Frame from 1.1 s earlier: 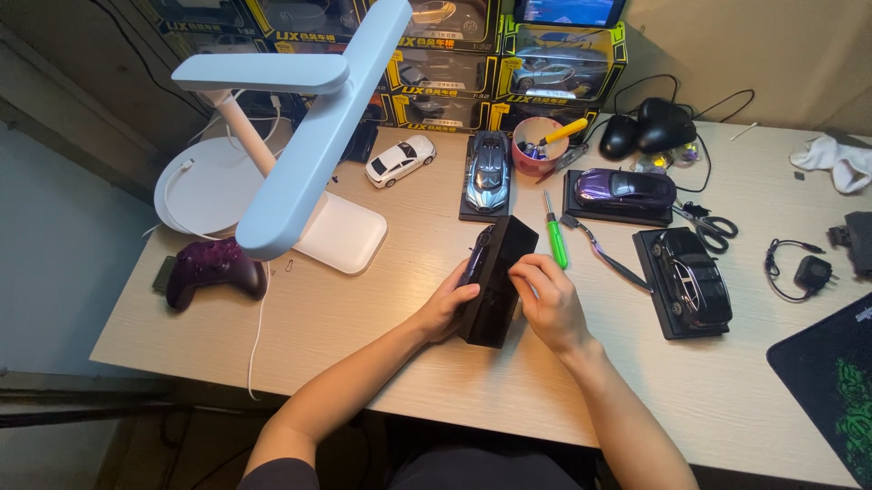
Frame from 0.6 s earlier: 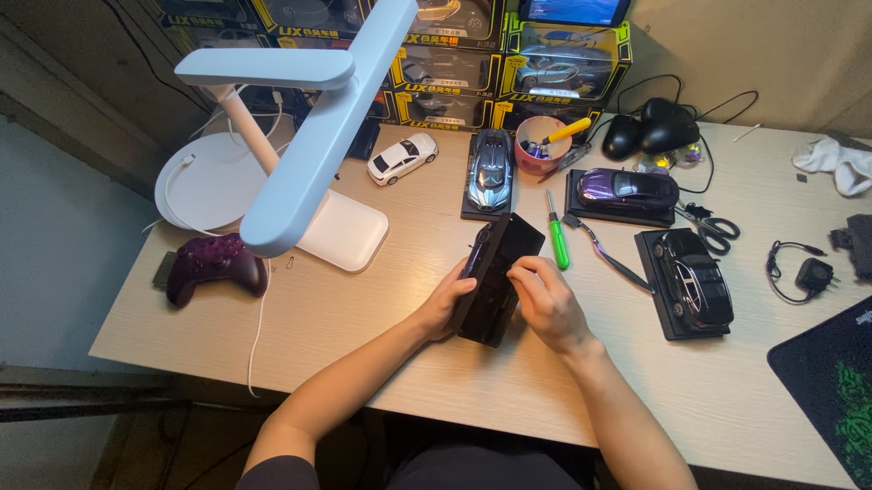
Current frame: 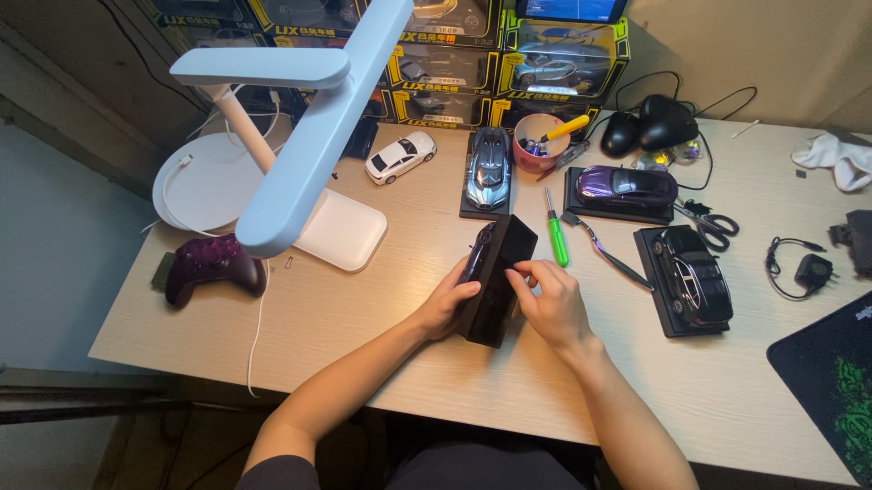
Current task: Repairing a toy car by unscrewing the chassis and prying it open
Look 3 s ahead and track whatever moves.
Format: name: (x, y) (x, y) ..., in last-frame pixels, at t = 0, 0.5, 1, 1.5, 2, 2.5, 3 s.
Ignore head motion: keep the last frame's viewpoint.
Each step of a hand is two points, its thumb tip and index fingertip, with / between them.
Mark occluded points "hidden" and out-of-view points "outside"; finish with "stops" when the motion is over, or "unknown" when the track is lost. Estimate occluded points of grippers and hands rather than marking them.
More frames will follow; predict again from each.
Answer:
dark purple toy car: (480, 255) (479, 255) (478, 254) (461, 246) (439, 241) (429, 246) (429, 232)
black display base: (499, 280) (499, 281) (499, 280) (484, 268) (459, 257) (439, 253) (437, 256)
left hand: (483, 285)/(492, 251) (482, 284)/(490, 251) (481, 285)/(491, 250) (471, 272)/(481, 241) (460, 278)/(433, 218) (435, 283)/(424, 225) (437, 250)/(416, 212)
right hand: (511, 272)/(516, 268) (513, 274)/(511, 271) (513, 272)/(513, 267) (531, 263)/(532, 263) (534, 260)/(535, 258) (540, 263)/(543, 262) (524, 262)/(530, 262)

